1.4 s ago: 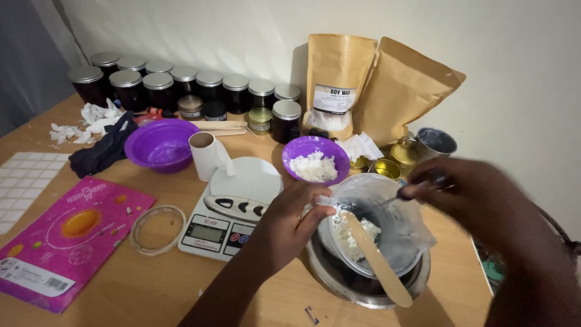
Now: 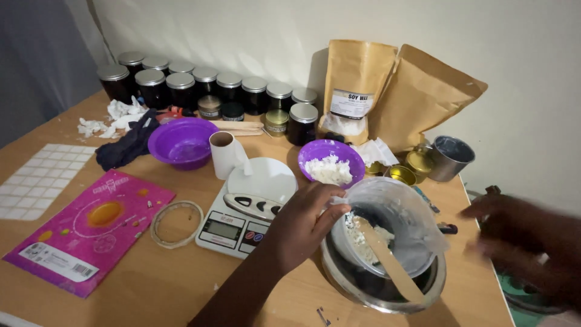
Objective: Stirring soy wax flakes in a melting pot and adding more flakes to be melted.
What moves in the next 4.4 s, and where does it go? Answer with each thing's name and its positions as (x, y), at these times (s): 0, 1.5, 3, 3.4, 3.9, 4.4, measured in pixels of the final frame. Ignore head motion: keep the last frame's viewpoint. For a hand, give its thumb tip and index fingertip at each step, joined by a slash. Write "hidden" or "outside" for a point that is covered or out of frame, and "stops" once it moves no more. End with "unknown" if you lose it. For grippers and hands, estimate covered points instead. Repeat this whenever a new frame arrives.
wooden stirring stick: (389, 261) (378, 213) (408, 206) (368, 212) (398, 217) (397, 251)
clear plastic jug with wax flakes: (386, 228) (379, 239) stops
left hand: (345, 209)/(343, 194) (347, 212)/(354, 192) (343, 214)/(353, 190) (342, 212)/(353, 187) stops
right hand: (474, 243)/(464, 222) (372, 207)/(376, 221) (415, 193)/(410, 215) (377, 213)/(361, 219) (404, 203)/(406, 228) (386, 248)/(384, 263)

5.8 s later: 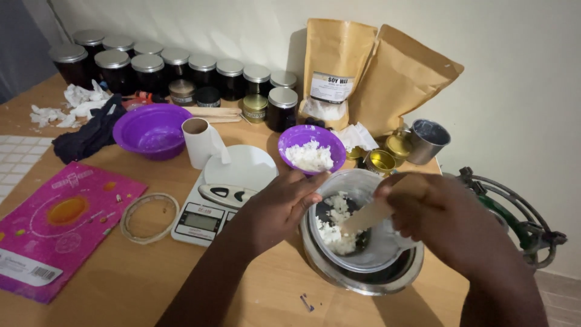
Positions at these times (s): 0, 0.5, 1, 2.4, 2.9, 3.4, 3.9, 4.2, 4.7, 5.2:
wooden stirring stick: (381, 208) (351, 216) (381, 219) (371, 219) (379, 204) (376, 209) (382, 216) (373, 211) (363, 217) (380, 218)
left hand: (316, 200)/(328, 172) (317, 201)/(331, 171) (318, 201)/(330, 173) (329, 274)/(339, 172) (331, 279)/(340, 176) (332, 275)/(340, 173) (332, 274)/(338, 174) (331, 276)/(340, 175) (335, 278)/(344, 175) (336, 276)/(343, 175)
right hand: (393, 200)/(376, 202) (350, 200)/(372, 228) (409, 237)/(375, 228) (363, 223)/(354, 230) (387, 191)/(380, 200) (382, 191)/(370, 209) (379, 218)/(367, 223) (369, 210)/(363, 219) (365, 199)/(361, 217) (378, 224)/(358, 227)

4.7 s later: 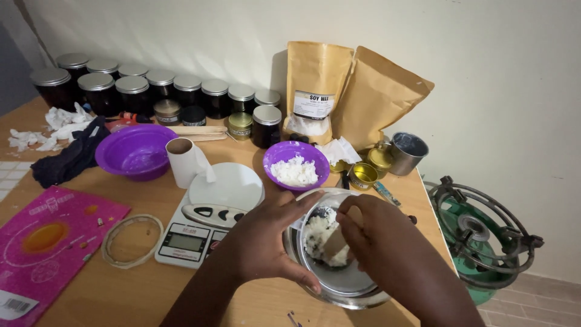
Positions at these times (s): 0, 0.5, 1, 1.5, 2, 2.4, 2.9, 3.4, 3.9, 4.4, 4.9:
wooden stirring stick: (341, 233) (359, 232) (375, 202) (364, 206) (357, 200) (339, 208) (339, 222) (344, 214) (338, 237) (353, 216) (352, 191)
clear plastic jug with wax flakes: (343, 242) (345, 242) (344, 223) (343, 227) (343, 228) (337, 230) (337, 235) (333, 238) (335, 232) stops
left hand: (316, 294)/(323, 192) (317, 293)/(322, 192) (329, 240)/(317, 176) (328, 178)/(333, 177) (339, 182)/(343, 178) (332, 183)/(338, 183) (335, 189)/(341, 185) (336, 191)/(347, 189) (334, 188)/(341, 182) stops
right hand: (342, 215)/(340, 233) (357, 239)/(338, 242) (371, 191)/(369, 195) (361, 190)/(357, 195) (350, 186)/(350, 205) (335, 206)/(323, 218) (332, 204)/(351, 235) (346, 207)/(335, 215) (325, 215)/(344, 241) (334, 216)/(343, 224) (336, 186)/(342, 201)

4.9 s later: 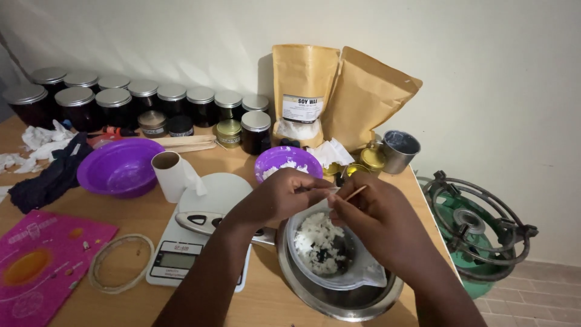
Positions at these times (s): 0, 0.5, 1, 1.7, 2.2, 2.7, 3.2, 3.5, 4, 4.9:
wooden stirring stick: (346, 200) (367, 197) (353, 214) (351, 215) (331, 225) (348, 232) (354, 209) (346, 203) (366, 208) (359, 228)
right hand: (329, 196)/(336, 211) (349, 189)/(352, 208) (335, 215)/(352, 230) (339, 206)/(351, 220) (328, 193)/(332, 224) (333, 210)/(345, 246) (337, 207)/(340, 218) (330, 199)/(329, 215) (350, 202)/(358, 225) (348, 219)/(349, 235)

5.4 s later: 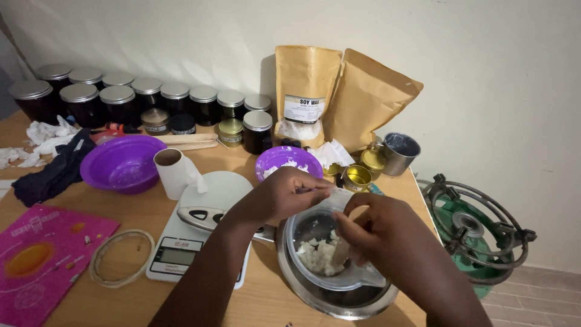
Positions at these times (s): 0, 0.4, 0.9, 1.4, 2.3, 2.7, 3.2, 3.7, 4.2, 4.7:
wooden stirring stick: (349, 239) (331, 212) (326, 215) (361, 209) (347, 203) (332, 207) (358, 208) (401, 183) (439, 178) (406, 190)
left hand: (329, 195)/(338, 190) (329, 199)/(336, 195) (328, 197)/(331, 204) (329, 196)/(339, 195) (325, 195)/(334, 194) (324, 197)/(334, 199) (326, 196)/(301, 209) (326, 198)/(334, 190) stops
right hand: (331, 215)/(344, 239) (319, 208)/(321, 217) (311, 208)/(317, 225) (354, 187)/(355, 210) (339, 191)/(344, 205) (317, 199)/(325, 216) (352, 186)/(351, 205) (415, 156)/(411, 164) (463, 150)/(467, 155) (438, 156)/(435, 160)

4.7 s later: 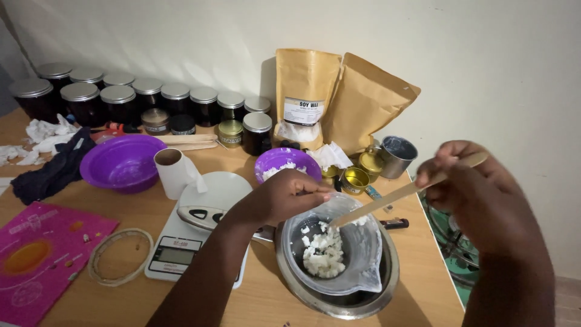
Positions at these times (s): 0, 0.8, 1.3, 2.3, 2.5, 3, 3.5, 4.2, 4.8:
wooden stirring stick: (407, 191) (434, 176) (454, 191) (384, 186) (388, 197) (336, 207) (346, 229) (375, 213) (368, 219)
clear plastic jug with wax flakes: (330, 244) (331, 243) (335, 239) (334, 241) (334, 239) (334, 240) (334, 231) (331, 233) (331, 236)
left hand: (328, 198)/(336, 191) (326, 198)/(334, 192) (328, 194)/(335, 189) (328, 194)/(338, 195) (327, 193)/(335, 189) (334, 196)/(335, 204) (327, 185)/(318, 205) (317, 186)/(320, 198) (318, 190)/(293, 197)
right hand: (438, 157)/(435, 161) (476, 152)/(474, 146) (494, 154)/(492, 154) (400, 164)/(396, 167) (407, 165)/(402, 171) (331, 195)/(338, 208) (346, 210)/(340, 207) (369, 194)/(360, 192) (353, 211)/(359, 202)

